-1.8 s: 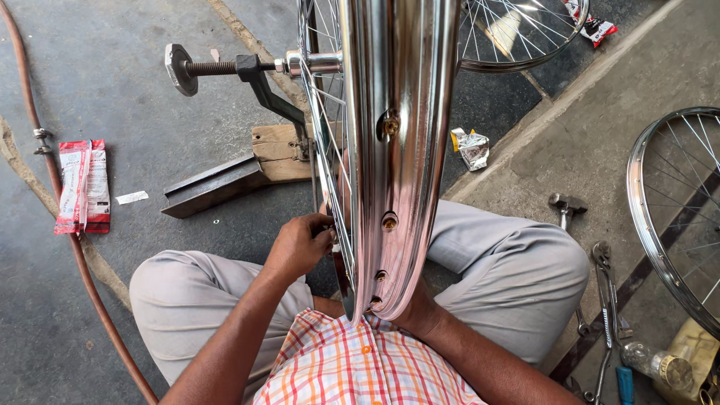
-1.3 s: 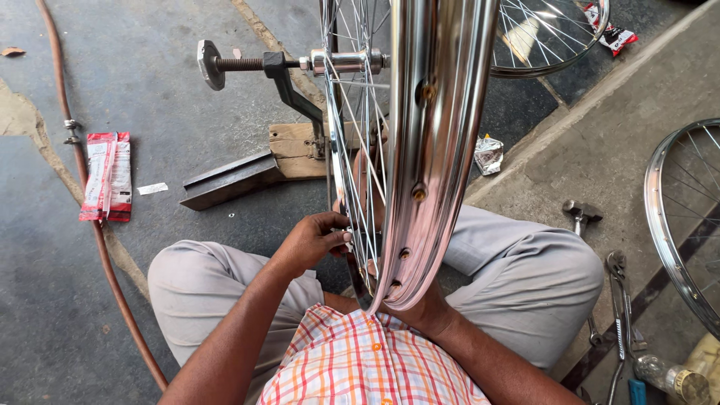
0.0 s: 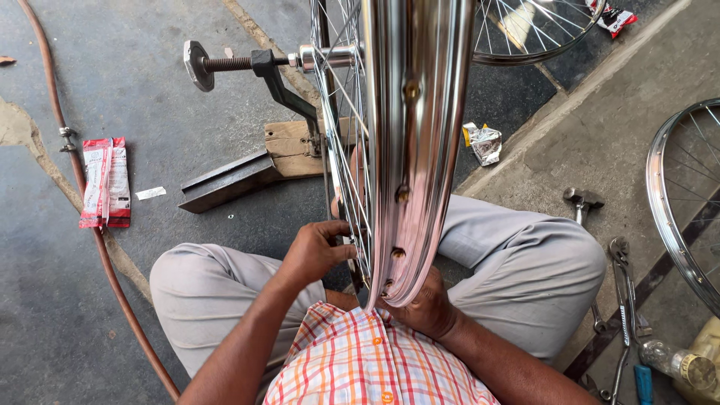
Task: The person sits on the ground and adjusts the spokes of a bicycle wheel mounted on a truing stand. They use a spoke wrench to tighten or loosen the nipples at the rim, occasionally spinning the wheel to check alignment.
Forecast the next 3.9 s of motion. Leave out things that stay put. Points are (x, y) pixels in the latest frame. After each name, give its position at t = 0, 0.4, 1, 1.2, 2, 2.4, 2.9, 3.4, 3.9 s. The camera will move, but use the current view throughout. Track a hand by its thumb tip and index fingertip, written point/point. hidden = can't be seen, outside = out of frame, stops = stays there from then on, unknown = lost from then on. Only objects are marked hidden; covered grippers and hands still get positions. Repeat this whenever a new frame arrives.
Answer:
small round metal spoke wrench: (348, 244) (351, 243) (293, 226) (299, 230) (305, 231) (303, 230) (311, 226) (340, 226) (341, 226)
left hand: (359, 252)/(360, 232) (352, 244)/(360, 240) (291, 224)/(292, 214) (295, 228)/(298, 218) (301, 230)/(304, 219) (300, 228)/(302, 217) (310, 225)/(309, 212) (340, 222)/(338, 211) (347, 222)/(339, 211)
right hand: (371, 298)/(381, 281) (378, 276)/(381, 264) (413, 330)/(429, 300) (386, 321)/(401, 287) (371, 301)/(370, 274) (376, 299)/(373, 276) (372, 296)/(372, 274) (379, 297)/(376, 278) (374, 300)/(372, 273)

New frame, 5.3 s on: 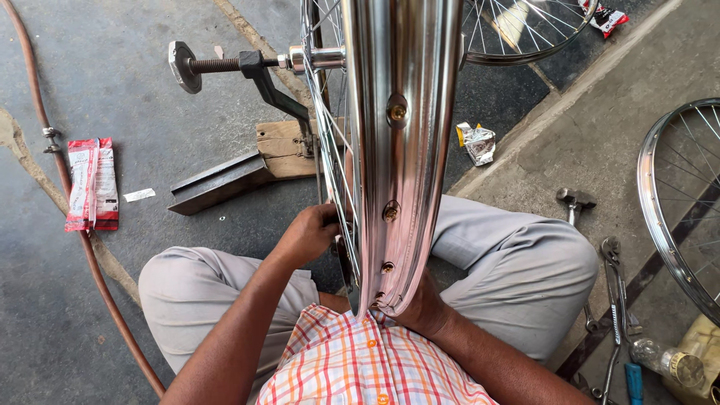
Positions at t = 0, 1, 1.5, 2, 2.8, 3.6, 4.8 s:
chrome spoked bicycle wheel: (385, 149) (395, 146) (386, 147) (383, 146) (399, 144) (391, 145) (392, 147)
small round metal spoke wrench: (338, 231) (344, 246) (343, 244) (341, 238) (341, 227) (338, 225) (301, 230)
left hand: (340, 228)/(348, 220) (348, 245)/(355, 244) (346, 245)/(358, 239) (347, 240)/(346, 223) (342, 231)/(342, 213) (338, 227)/(346, 217) (298, 228)/(299, 217)
right hand: (369, 299)/(374, 277) (374, 310)/(383, 293) (372, 305)/(376, 289) (376, 303)/(385, 287) (375, 300)/(377, 282) (376, 301)/(378, 291) (365, 311)/(376, 293)

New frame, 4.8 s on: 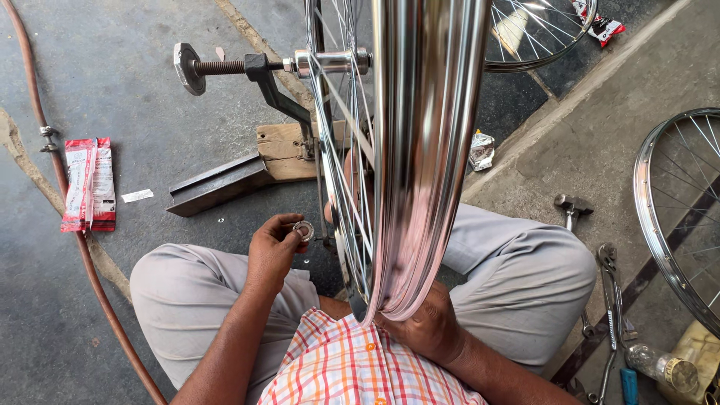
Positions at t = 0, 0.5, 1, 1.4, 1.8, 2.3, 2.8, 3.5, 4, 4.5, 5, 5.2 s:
chrome spoked bicycle wheel: (398, 150) (404, 149) (393, 151) (415, 155) (417, 154) (420, 156) (403, 152) (400, 152) (400, 152) (400, 151) (392, 151) (400, 148)
small round metal spoke wrench: (303, 232) (303, 231) (314, 231) (335, 228) (338, 231) (350, 251) (343, 242) (338, 232) (338, 232) (338, 229) (308, 210) (295, 223)
left hand: (300, 229)/(301, 218) (302, 230)/(302, 218) (311, 231)/(311, 219) (333, 227)/(329, 214) (339, 229)/(346, 224) (350, 252)/(358, 250) (350, 242)/(346, 229) (340, 236)/(341, 219) (338, 237)/(340, 219) (341, 233)/(350, 224) (307, 208)/(309, 196) (291, 220)/(295, 209)
right hand: (369, 314)/(380, 297) (375, 311)/(372, 286) (374, 309)/(369, 285) (370, 304)/(366, 285) (367, 305)/(370, 286) (376, 315)/(377, 292) (382, 303)/(383, 282) (375, 305)/(377, 285) (376, 310)/(378, 291) (375, 308)/(377, 288) (370, 305)/(367, 284) (382, 329)/(386, 312)

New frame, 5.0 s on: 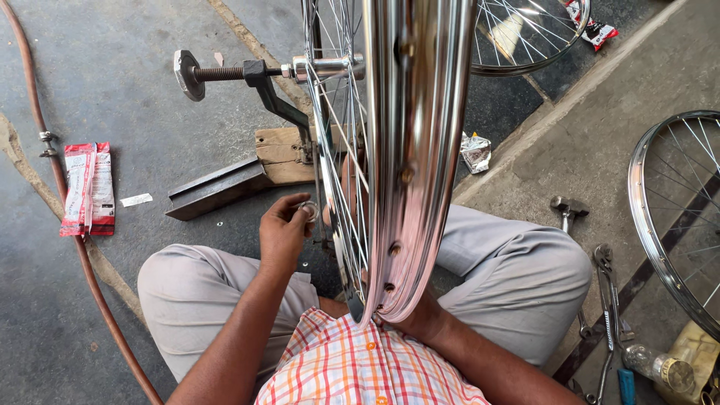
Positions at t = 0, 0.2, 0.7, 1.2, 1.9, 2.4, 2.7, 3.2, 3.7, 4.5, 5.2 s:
small round metal spoke wrench: (308, 210) (296, 223) (297, 231) (300, 230) (303, 228) (336, 231) (338, 230) (331, 231) (337, 231) (341, 251) (336, 225)
left hand: (307, 208)/(309, 197) (292, 220)/(295, 209) (294, 227)/(299, 217) (297, 228)/(302, 217) (302, 226)/(301, 216) (335, 231)/(336, 219) (339, 232)/(335, 221) (328, 228)/(329, 217) (340, 234)/(338, 221) (345, 253)/(355, 239) (337, 229)/(340, 223)
right hand: (369, 303)/(366, 283) (381, 325)/(384, 308) (365, 329)/(378, 307) (369, 324)/(379, 299) (374, 311)/(373, 293) (368, 306)/(369, 281) (370, 308)/(370, 288) (367, 303)/(372, 287) (367, 307)/(372, 285) (369, 318)/(377, 299) (371, 301)/(369, 287)

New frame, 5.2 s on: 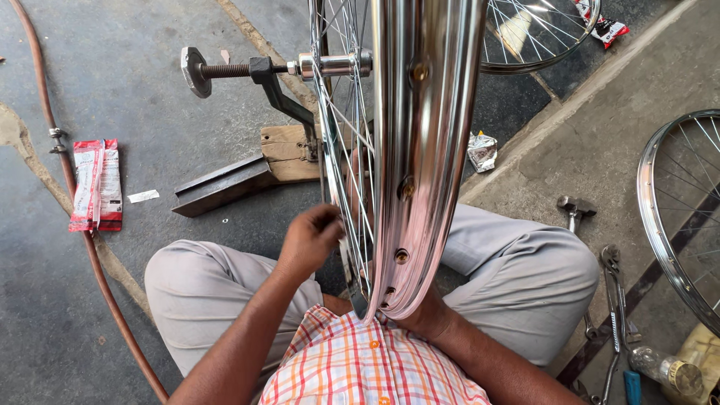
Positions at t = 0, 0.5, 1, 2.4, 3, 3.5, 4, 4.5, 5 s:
chrome spoked bicycle wheel: (398, 149) (400, 150) (394, 149) (405, 152) (382, 151) (392, 150) (395, 149) (393, 150) (400, 150)
small round metal spoke wrench: (340, 225) (342, 234) (339, 230) (347, 247) (340, 237) (332, 215) (340, 227) (325, 199) (338, 224)
left hand: (341, 229)/(344, 223) (339, 233)/(341, 222) (340, 229)/(340, 219) (353, 256)/(363, 239) (349, 244)/(344, 226) (332, 219)/(331, 205) (341, 231)/(345, 217) (323, 200)/(323, 189) (339, 228)/(340, 215)

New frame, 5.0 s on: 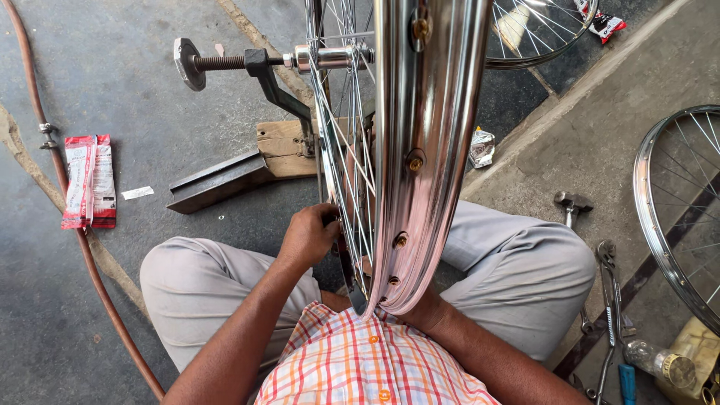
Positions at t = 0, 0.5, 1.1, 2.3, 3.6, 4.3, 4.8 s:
small round metal spoke wrench: (336, 222) (335, 223) (338, 232) (304, 228) (338, 229) (340, 228) (330, 215)
left hand: (337, 225)/(339, 213) (340, 225)/(343, 216) (345, 236)/(348, 225) (305, 230)/(304, 216) (340, 231)/(333, 219) (340, 238)/(341, 216) (327, 217)/(328, 205)
right hand: (376, 297)/(371, 284) (376, 295)/(373, 283) (374, 302)/(370, 280) (370, 322)/(378, 297) (373, 304)/(369, 280) (370, 307)/(369, 273) (372, 300)/(368, 276)

